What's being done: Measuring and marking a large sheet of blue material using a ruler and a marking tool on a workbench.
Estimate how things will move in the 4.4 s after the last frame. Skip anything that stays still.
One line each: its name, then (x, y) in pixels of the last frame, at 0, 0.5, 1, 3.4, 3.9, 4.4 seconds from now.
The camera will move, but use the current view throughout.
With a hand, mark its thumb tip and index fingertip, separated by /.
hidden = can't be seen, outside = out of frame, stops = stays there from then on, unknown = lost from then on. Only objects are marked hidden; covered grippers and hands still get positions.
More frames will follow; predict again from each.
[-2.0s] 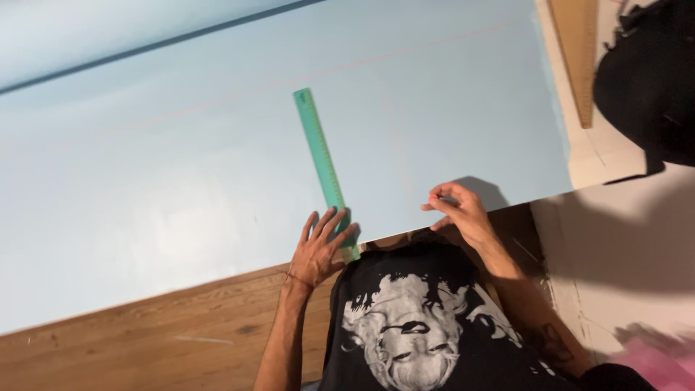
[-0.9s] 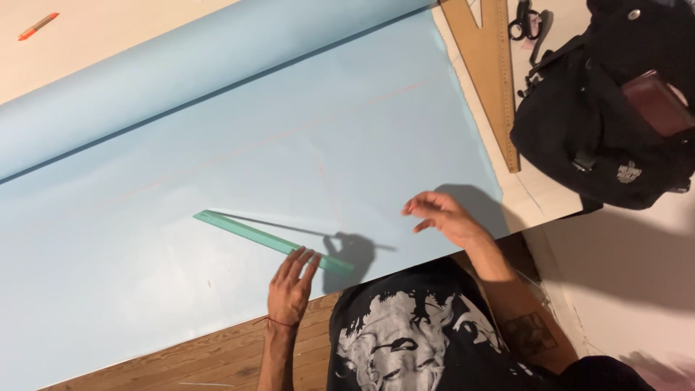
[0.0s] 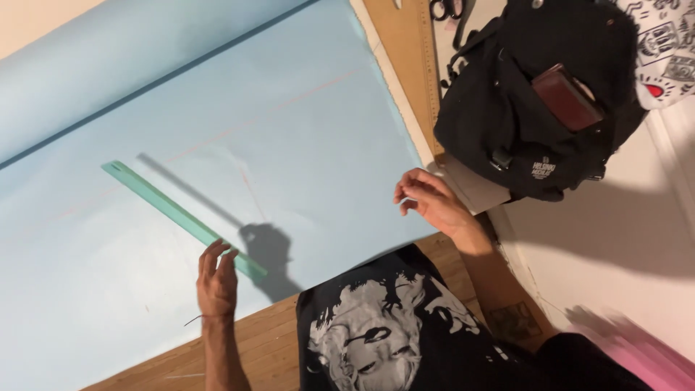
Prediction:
black backpack with patterned flap: (543, 98) (543, 98) (523, 104) (562, 40) (541, 63) (538, 61)
wooden set square: (409, 54) (409, 54) (409, 54) (409, 54) (409, 54) outside
red tailor's chalk: (400, 195) hidden hidden hidden hidden (659, 181)
left hand: (228, 257)/(239, 250) (308, 177)/(298, 158) (555, 6)/outside outside (457, 110)/(453, 113) (435, 104)/(434, 109)
right hand: (405, 191)/(404, 189) (677, 133)/(657, 125) (667, 98)/(649, 102) outside (654, 112)/outside (659, 163)/outside

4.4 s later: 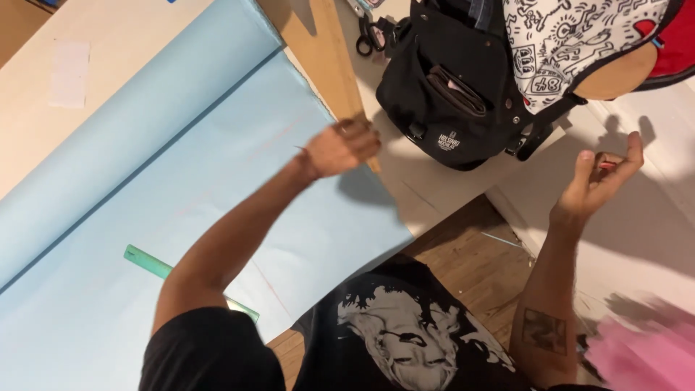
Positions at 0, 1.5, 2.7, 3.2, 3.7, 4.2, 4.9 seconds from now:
roll of light blue fabric: (119, 141) (119, 141) (119, 141) (119, 141) (119, 141) (56, 173) (52, 222)
red tailor's chalk: (606, 165) hidden (434, 174) stops
left hand: (373, 140)/(372, 145) (386, 149)/(385, 147) (330, 220)/(317, 203) (298, 272)/(295, 278) (156, 176)/(143, 168) (132, 117)/(99, 109) (143, 169)/(101, 159)
right hand: (592, 150)/(633, 134) (420, 173)/(421, 167) (430, 179)/(425, 161) (392, 192)/(406, 197) (407, 236)/(413, 231) (449, 266)/(455, 265) (395, 177)/(402, 178)

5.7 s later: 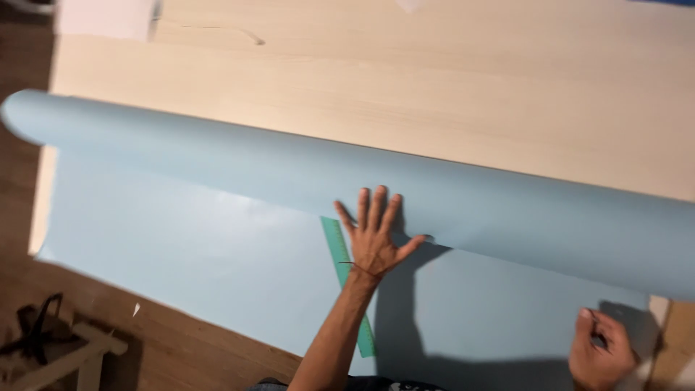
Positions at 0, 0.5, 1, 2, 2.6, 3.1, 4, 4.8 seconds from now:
green plastic ruler: (345, 274) (345, 274) (345, 274) (346, 266) (357, 283) (351, 309) (365, 296) (367, 270)
roll of light blue fabric: (358, 185) (370, 159) (399, 142) (564, 207) (513, 178) (357, 159) (80, 124) hidden
white tailor's chalk: hidden (686, 98) outside (580, 384) (470, 198) (446, 266) (402, 386) (457, 314)
left hand: (429, 237)/(398, 195) (413, 196)/(375, 157) (444, 168)/(413, 129) (368, 337)/(356, 316) (366, 386)/(365, 373) outside (377, 372)/(377, 373) (331, 319)/(331, 283)
right hand: (589, 309)/(594, 314) (664, 282)/(657, 289) (690, 149)/outside (577, 369)/(581, 365) (481, 192)/(477, 186) unknown

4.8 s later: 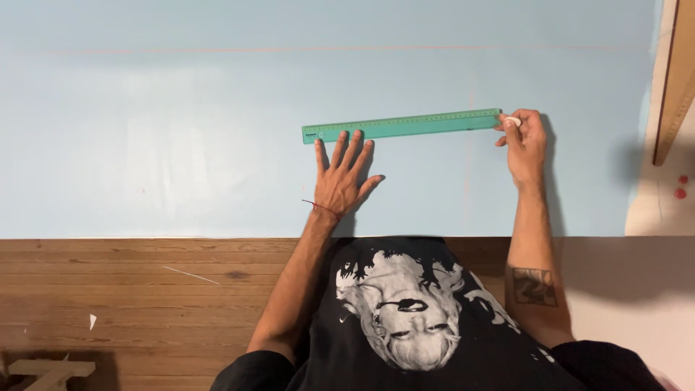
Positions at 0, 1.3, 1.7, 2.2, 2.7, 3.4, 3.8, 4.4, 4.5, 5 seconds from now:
green plastic ruler: (402, 126) (406, 119) (404, 119) (401, 121) (384, 124) (381, 124) (381, 122) (383, 123) (383, 120) (378, 143)
white tailor's chalk: (513, 121) (496, 136) (500, 134) (345, 115) (308, 116) (313, 114) (315, 113) (309, 113) (308, 101) (453, 98)
left hand: (383, 177)/(373, 141) (386, 173)/(372, 132) (387, 174)/(372, 131) (382, 179)/(368, 134) (376, 179)/(363, 141) (377, 178)/(364, 140) (376, 177)/(363, 140) (376, 176)/(363, 141) (378, 176)/(365, 137) (368, 181)/(366, 149)
right hand: (508, 119)/(511, 117) (492, 134)/(494, 137) (496, 131)/(501, 133) (343, 113)/(346, 115) (310, 112)/(312, 114) (313, 109)/(316, 110) (315, 106)/(317, 107) (314, 105)/(313, 110) (314, 96)/(313, 98) (449, 95)/(453, 96)

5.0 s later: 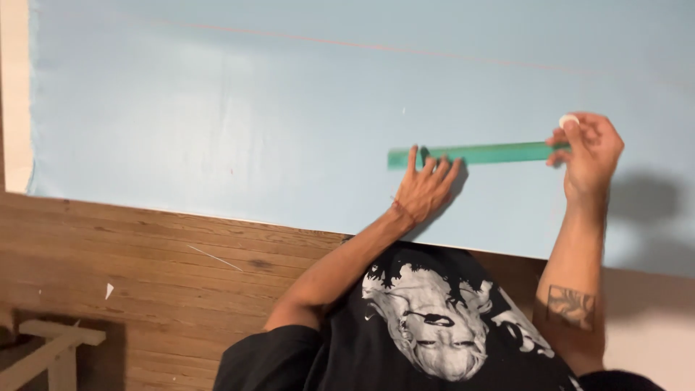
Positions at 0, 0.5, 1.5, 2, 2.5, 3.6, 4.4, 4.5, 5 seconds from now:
green plastic ruler: (480, 154) (450, 218) (371, 137) (385, 143) stops
white tailor's chalk: (569, 119) (572, 131) (502, 204) (436, 198) (432, 197) (434, 197) (411, 53) (410, 51) (408, 48)
left hand: (450, 189)/(458, 158) (397, 250)/(411, 235) (365, 175)/(376, 114) (380, 189)/(390, 122) stops
right hand: (566, 116)/(567, 117) (571, 130)/(572, 130) (500, 204)/(503, 203) (434, 199)/(436, 196) (430, 198)/(432, 197) (433, 198)/(435, 194) (417, 48)/(416, 52) stops

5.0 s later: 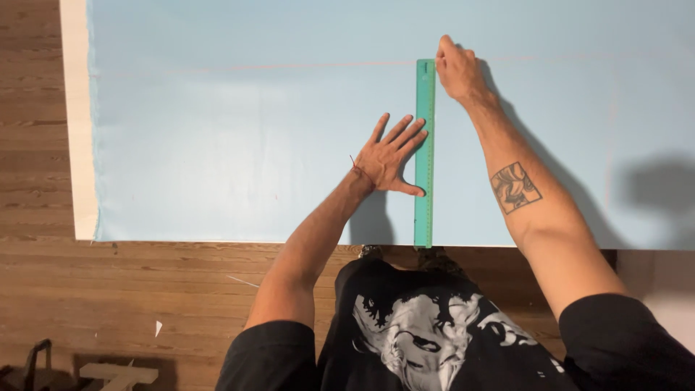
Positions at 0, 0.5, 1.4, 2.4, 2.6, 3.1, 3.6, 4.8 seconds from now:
green plastic ruler: (425, 153) (428, 153) (357, 203) (383, 133) (378, 131) (369, 128) (370, 129) (365, 133)
white tailor's chalk: (437, 62) (427, 135) (410, 268) (458, 150) (453, 149) (449, 153) (449, 150) (340, 127)
left hand: (424, 199)/(426, 132) (428, 196)/(429, 130) (365, 236)/(346, 189) (376, 182)/(359, 147) (370, 181)/(354, 145) (363, 178)/(349, 141) (363, 177)/(349, 142) (361, 184)/(348, 142)
right hand: (441, 60)/(443, 62) (438, 269)/(437, 268) (411, 267)/(409, 263) (457, 150)/(462, 148) (454, 150)/(457, 151) (449, 152)/(451, 154) (449, 150)/(452, 153) (343, 124)/(348, 117)

